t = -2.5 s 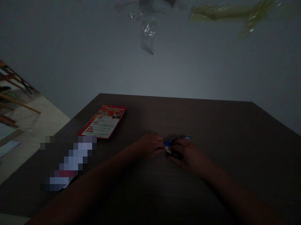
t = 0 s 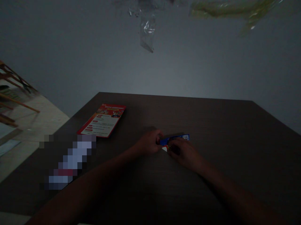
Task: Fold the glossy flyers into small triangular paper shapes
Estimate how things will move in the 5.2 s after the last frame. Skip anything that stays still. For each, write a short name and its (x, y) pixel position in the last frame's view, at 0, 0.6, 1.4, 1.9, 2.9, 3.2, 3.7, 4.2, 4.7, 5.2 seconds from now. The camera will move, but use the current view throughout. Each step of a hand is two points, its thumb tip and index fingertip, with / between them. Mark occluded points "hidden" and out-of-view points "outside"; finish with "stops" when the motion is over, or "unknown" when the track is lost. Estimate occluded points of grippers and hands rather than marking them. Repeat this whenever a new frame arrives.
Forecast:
left hand: (162, 148)/(163, 140) (163, 149)/(162, 144) (161, 150)/(161, 143) (159, 147)/(163, 140) (164, 148)/(165, 140) (163, 147)/(165, 138) (161, 147)/(168, 144) (167, 158)/(171, 156) (169, 160)/(172, 160) (169, 157)/(166, 154)

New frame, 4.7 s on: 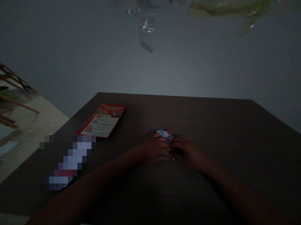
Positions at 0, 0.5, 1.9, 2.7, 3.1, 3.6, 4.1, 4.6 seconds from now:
left hand: (169, 160)/(172, 160) (169, 157)/(166, 154) (170, 156)/(167, 154) (170, 158)/(164, 153) (169, 158)/(164, 153) (164, 159)/(163, 151) (165, 161)/(169, 155) (168, 157)/(170, 154)

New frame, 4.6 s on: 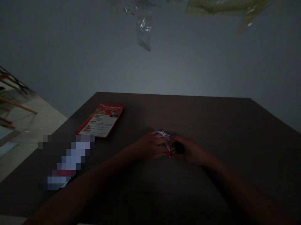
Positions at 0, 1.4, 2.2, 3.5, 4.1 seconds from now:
right hand: (173, 158)/(169, 146) (172, 154)/(169, 148) (172, 152)/(169, 147) (177, 152)/(169, 146) (172, 154)/(169, 147)

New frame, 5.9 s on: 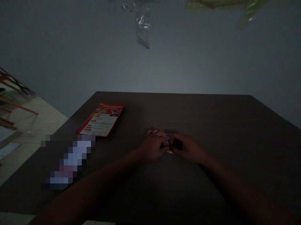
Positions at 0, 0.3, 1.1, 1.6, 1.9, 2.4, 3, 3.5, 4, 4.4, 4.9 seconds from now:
folded blue and red glossy flyer: (167, 140) (169, 141) (170, 141) (169, 141) (168, 140) (168, 140) (169, 139) (168, 139) (168, 136) (168, 134) (169, 130)
left hand: (169, 149)/(166, 148) (170, 149)/(167, 148) (171, 149)/(169, 145) (167, 148)/(167, 146) (167, 148)/(166, 147) (167, 150)/(165, 148) (168, 148)/(167, 147) (168, 146)/(167, 145) (170, 143)/(168, 141) (169, 141)/(164, 145) (170, 139)/(169, 141)
right hand: (173, 149)/(170, 145) (176, 147)/(171, 145) (176, 153)/(172, 146) (177, 152)/(171, 146) (177, 152)/(171, 146) (172, 149)/(171, 146) (173, 148)/(173, 147) (173, 149)/(172, 146) (172, 147)/(169, 142) (174, 140)/(179, 139) (173, 140)/(177, 139)

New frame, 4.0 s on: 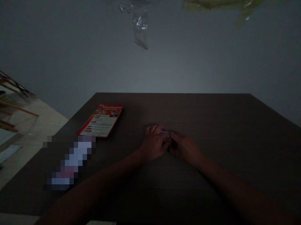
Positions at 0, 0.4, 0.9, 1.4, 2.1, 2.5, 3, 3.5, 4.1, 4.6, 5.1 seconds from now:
folded blue and red glossy flyer: (167, 136) (167, 133) (168, 130) (172, 127) (174, 129) stops
left hand: (169, 143)/(168, 141) (168, 141)/(163, 145) (169, 139)/(169, 141) (170, 136)/(166, 136) (168, 137)/(164, 134) (169, 140)/(166, 129) (168, 135)/(167, 134) stops
right hand: (171, 146)/(169, 142) (173, 140)/(178, 139) (172, 140)/(176, 138) (171, 138)/(176, 137) (173, 136)/(174, 133) (174, 134)/(175, 131) (175, 134)/(176, 132) (174, 135)/(176, 132) (174, 135)/(175, 131) (173, 136)/(174, 131) (169, 145)/(170, 138)

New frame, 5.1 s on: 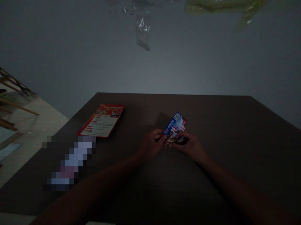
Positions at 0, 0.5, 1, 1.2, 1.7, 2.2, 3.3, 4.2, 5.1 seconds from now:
left hand: (167, 137)/(167, 137) (168, 139)/(163, 138) (170, 141)/(168, 140) (170, 142)/(167, 138) (165, 134)/(164, 137) (169, 140)/(168, 140) (165, 139)/(170, 131) (165, 136)/(169, 131) (165, 136)/(162, 132)
right hand: (170, 146)/(171, 139) (171, 146)/(173, 144) (171, 148)/(173, 145) (171, 146)/(174, 145) (173, 141)/(179, 135) (174, 140)/(180, 133) (175, 139)/(179, 132) (184, 131)/(186, 126) (181, 132)/(182, 133)

